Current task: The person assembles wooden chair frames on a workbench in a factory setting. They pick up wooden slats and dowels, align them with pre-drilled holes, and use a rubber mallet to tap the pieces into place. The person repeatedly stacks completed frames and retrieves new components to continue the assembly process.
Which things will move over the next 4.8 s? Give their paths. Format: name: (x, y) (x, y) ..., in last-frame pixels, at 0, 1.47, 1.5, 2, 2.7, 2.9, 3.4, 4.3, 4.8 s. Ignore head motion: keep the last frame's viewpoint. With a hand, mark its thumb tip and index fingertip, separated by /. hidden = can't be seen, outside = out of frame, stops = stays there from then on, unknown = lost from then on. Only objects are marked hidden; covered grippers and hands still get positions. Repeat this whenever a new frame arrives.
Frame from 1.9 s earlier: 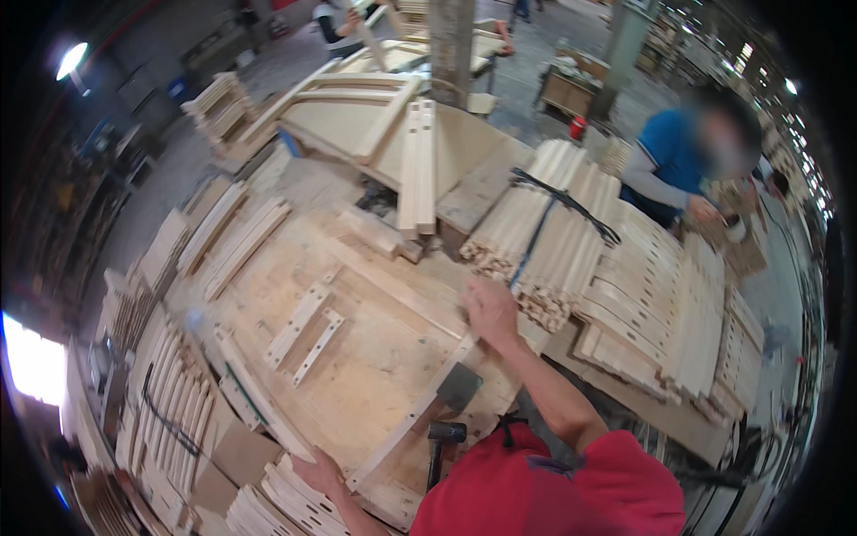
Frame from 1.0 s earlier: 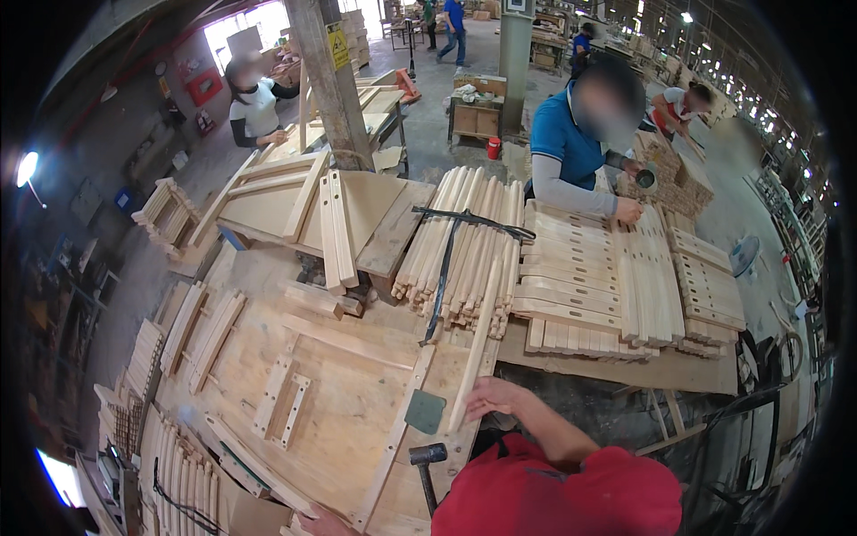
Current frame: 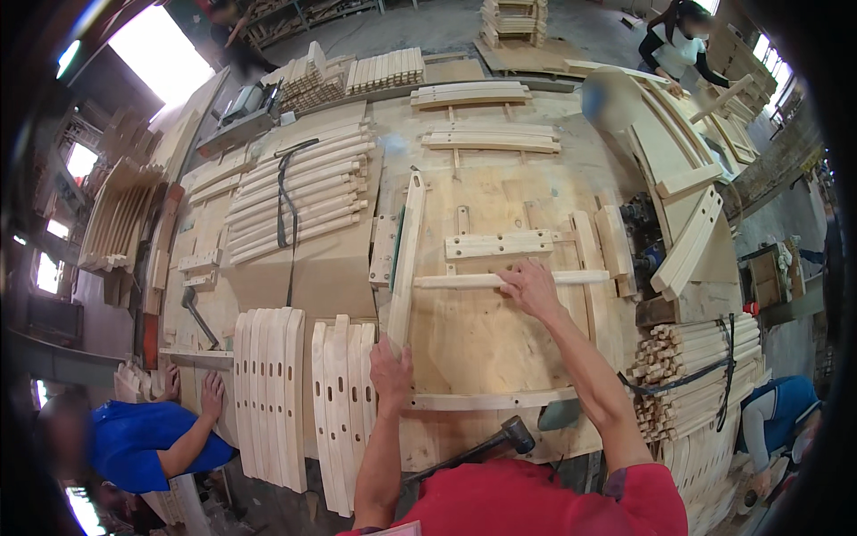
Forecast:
long slotted wooden side rail: (404, 275) (398, 271) (398, 271) (402, 264) (404, 263) (397, 261) (410, 253) (403, 257) (401, 261)
round wooden dowel: (509, 279) (501, 266) stops
curved wooden cross slat: (490, 143) (490, 143) (490, 143) (490, 143) (490, 143) (490, 143) (501, 145) (501, 225) (496, 229)
left hand: (407, 347)/(384, 333) (483, 283)/(478, 267) (477, 284)/(472, 268) (409, 324)/(386, 300) (410, 325)/(387, 303) (403, 333)/(381, 311) (413, 335)/(391, 311) (412, 325)/(390, 304) (407, 324)/(386, 302)
right hand: (502, 288)/(498, 276) (577, 304)/(592, 287) (562, 299)/(575, 280) (438, 288)/(439, 275) (439, 292)/(434, 274) (453, 202)/(451, 189) (503, 149)/(502, 132) (498, 233)/(484, 212) (485, 228)/(478, 217)

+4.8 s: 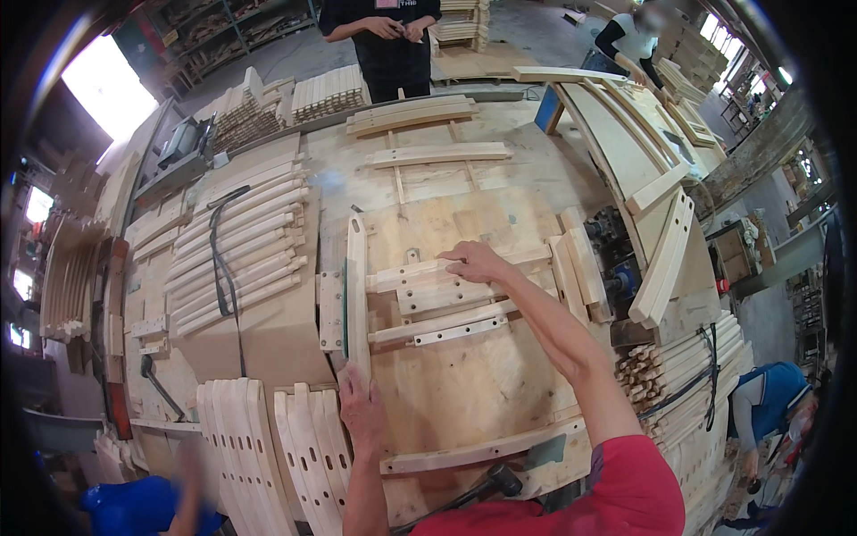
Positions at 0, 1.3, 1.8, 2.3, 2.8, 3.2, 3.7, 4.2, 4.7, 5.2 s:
short wooden side rail: (569, 292) (572, 299) (571, 298) (570, 296) (574, 300) (569, 302) (563, 319) stops
left hand: (374, 383)/(348, 363) (462, 264)/(448, 257) (546, 300)/(536, 275) (545, 309)/(536, 294) (552, 309)/(540, 295) (550, 310)/(539, 295) (387, 348)/(355, 331) (371, 373)/(349, 358) (372, 374)/(348, 359) (368, 378)/(343, 361)
right hand: (446, 268)/(436, 255) (572, 355)/(593, 331) (569, 357)/(593, 334) (569, 357)/(593, 334) (571, 361)/(594, 341) (569, 360)/(593, 339) (524, 351)/(537, 326) (392, 338)/(381, 325) (391, 338)/(384, 328) (382, 343)/(377, 331)

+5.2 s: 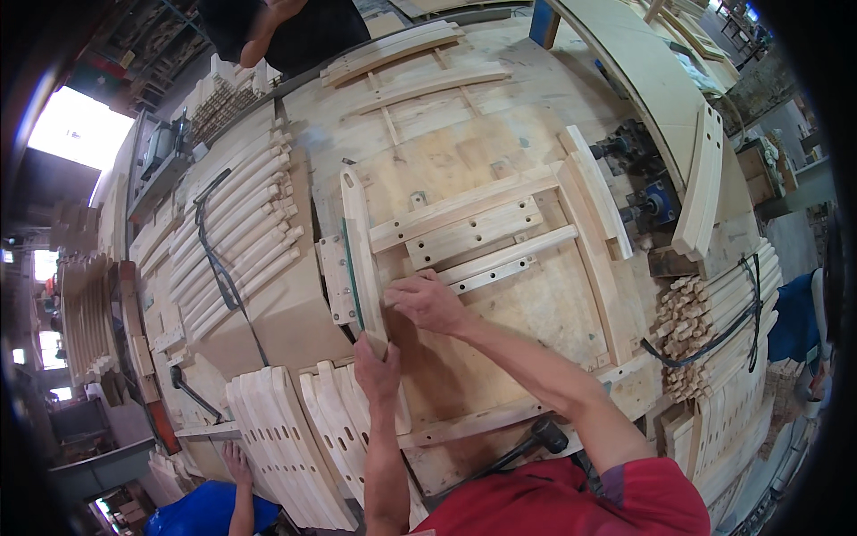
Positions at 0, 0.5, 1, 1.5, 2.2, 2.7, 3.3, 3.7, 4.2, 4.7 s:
black rubber mallet: (528, 446) (528, 446) (528, 446) (528, 446) (504, 448) (199, 367) (308, 247) (507, 435) (522, 452) (522, 452)
long slotted wooden side rail: (367, 284) (371, 294) (368, 292) (372, 295) (374, 316) (374, 316) (374, 316) (374, 316) (382, 307) outside
short wooden side rail: (593, 255) (593, 255) (593, 255) (593, 255) (593, 255) (593, 255) (593, 255) (593, 255) (617, 262) (763, 133)
round wooden dowel: (485, 263) (482, 270) (482, 270) (482, 270) (482, 270) (482, 270) (482, 270) (482, 270) (500, 251) (708, 38)
curved wooden cross slat: (463, 205) (467, 204) (460, 205) (463, 209) (470, 204) (465, 207) (435, 209) (468, 198) (464, 183) (683, 6)
left hand: (391, 344)/(362, 330) (520, 457)/(512, 448) (398, 346)/(366, 334) (415, 362)/(385, 348) (490, 468)/(490, 451) (245, 400)/(267, 360) (320, 277)/(323, 282) (489, 447)/(484, 457) (410, 382)/(380, 376) (449, 175)/(405, 135)
right hand: (399, 305)/(391, 294) (420, 231)/(426, 198) (414, 239)/(423, 202) (437, 271)/(434, 202) (438, 268)/(431, 200) (433, 269)/(424, 202) (409, 277)/(395, 206) (575, 289)/(614, 254) (617, 317)/(603, 309) (753, 143)/(744, 141)

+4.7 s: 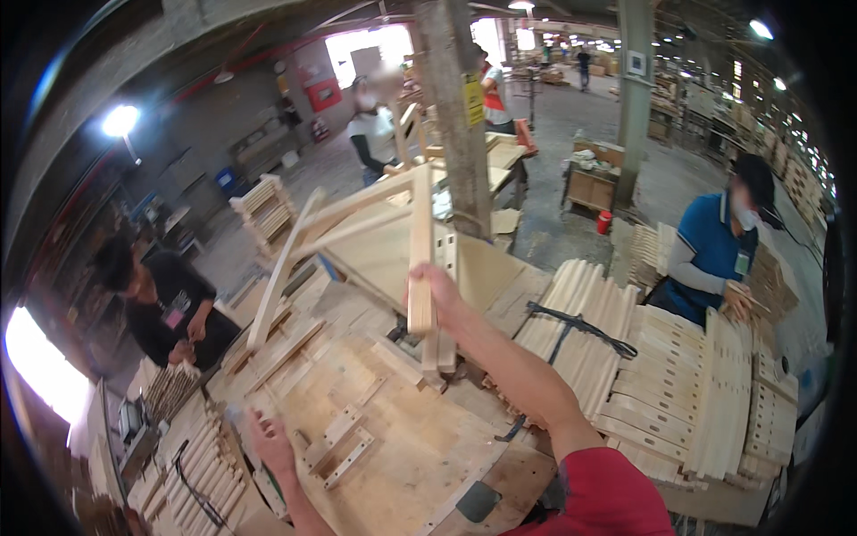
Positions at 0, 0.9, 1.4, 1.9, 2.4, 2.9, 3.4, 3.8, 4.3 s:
long slotted wooden side rail: (281, 268) (305, 245) stops
short wooden side rail: (420, 248) (408, 266) stops
curved wooden cross slat: (356, 202) hidden hidden hidden (369, 219) stops
long slotted wooden side rail: outside outside outside outside (287, 504) (290, 499) (297, 502) (278, 507) (278, 507)
short wooden side rail: (447, 297) (447, 297) (453, 302) (410, 350) (405, 411) (404, 403) stops
round wooden dowel: hidden hidden hidden hidden hidden hidden (529, 359) (457, 448) (353, 474)
left hand: (276, 419)/(250, 406) outside outside outside (331, 530)/(308, 526) (326, 532)/(298, 528) (321, 527)/(299, 524) (399, 507)/(377, 493) (345, 513)/(334, 501)
right hand: (411, 269)/(408, 275) (434, 285)/(446, 265) (442, 314)/(452, 314) (424, 396)/(422, 379) (427, 436)/(434, 419) (481, 415)/(480, 403) (525, 391)/(519, 387) outside/(368, 528) (331, 454)/(318, 431)

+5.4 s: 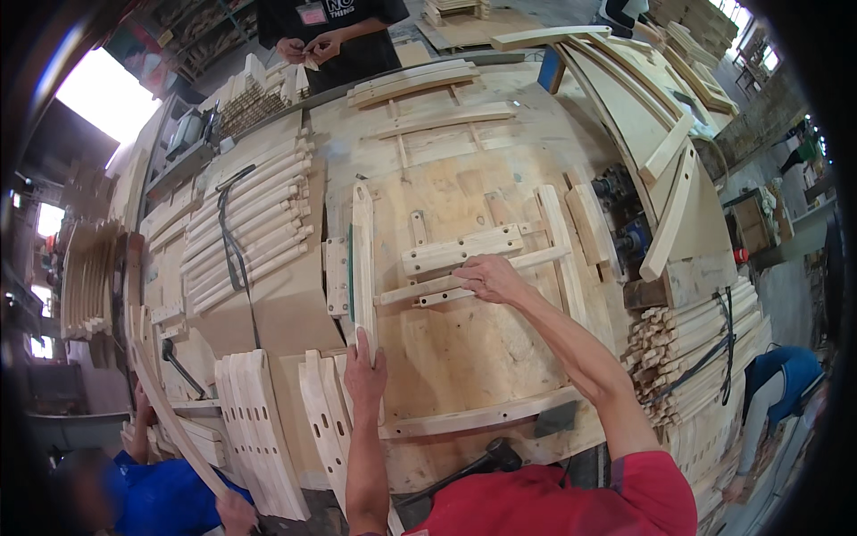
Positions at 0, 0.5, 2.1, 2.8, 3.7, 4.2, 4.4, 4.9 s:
curved wooden cross slat: (439, 121) (439, 121) (439, 121) (439, 121) (448, 154) (456, 221) stops
left hand: (380, 351)/(359, 327) (380, 351)/(359, 327) (381, 347)/(352, 328) (382, 352)/(359, 330) (384, 362)/(357, 342) (383, 353)/(358, 332) (384, 355)/(357, 335) (413, 289)/(388, 265)
right hand: (463, 285)/(455, 274) (463, 288)/(453, 276) (404, 303)/(397, 291) (398, 307)/(393, 296) (480, 152)/(465, 134) (481, 229)/(466, 205) (477, 234)/(463, 209) (507, 245)/(523, 217)

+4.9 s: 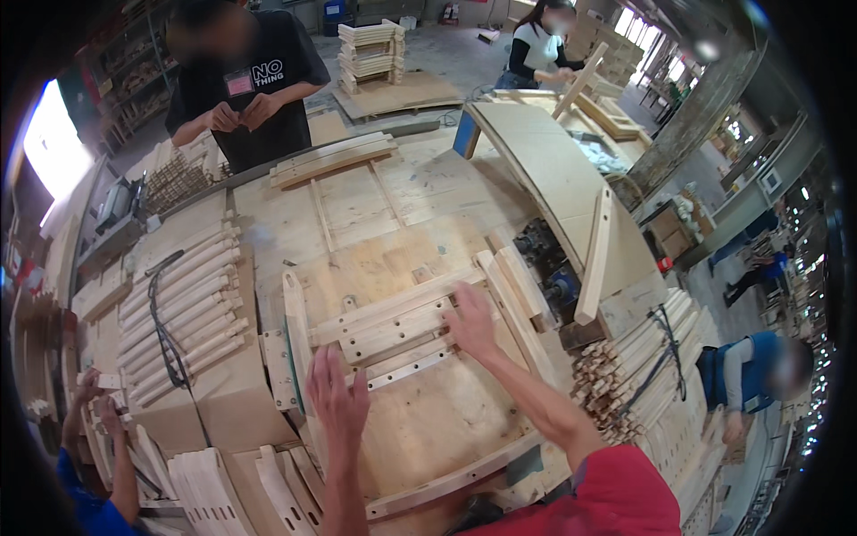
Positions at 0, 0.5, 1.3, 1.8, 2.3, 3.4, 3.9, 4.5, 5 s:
black rubber mallet: (475, 513) (475, 513) (475, 513) (475, 513) (475, 513) (460, 527) (426, 515) (333, 469) (287, 332)
short wooden side rail: (516, 315) (528, 317) (518, 322) (519, 319) (516, 321) (505, 335) stops
round wooden dowel: (406, 358) (406, 358) (412, 357) (420, 353) (423, 353) (402, 361) stops
curved wooden cross slat: (398, 304) (408, 302) (407, 304) (404, 303) (403, 302) (396, 305) (397, 305) (386, 308) (370, 313)
left hand: (364, 372)/(337, 351) (420, 306)/(404, 287) (490, 327)/(479, 299) (494, 330)/(486, 321) (492, 332)/(482, 322) outside/(446, 531) (438, 535)/(428, 524) (346, 502)/(353, 501) (269, 350)/(258, 355)
right hand: (451, 315)/(464, 285) (539, 371)/(559, 347) (528, 379)/(547, 354) (530, 377)/(549, 352) (526, 381)/(546, 356) (361, 320)/(371, 302) (362, 314)/(373, 301) (354, 315)/(366, 302) (359, 306)/(363, 308)

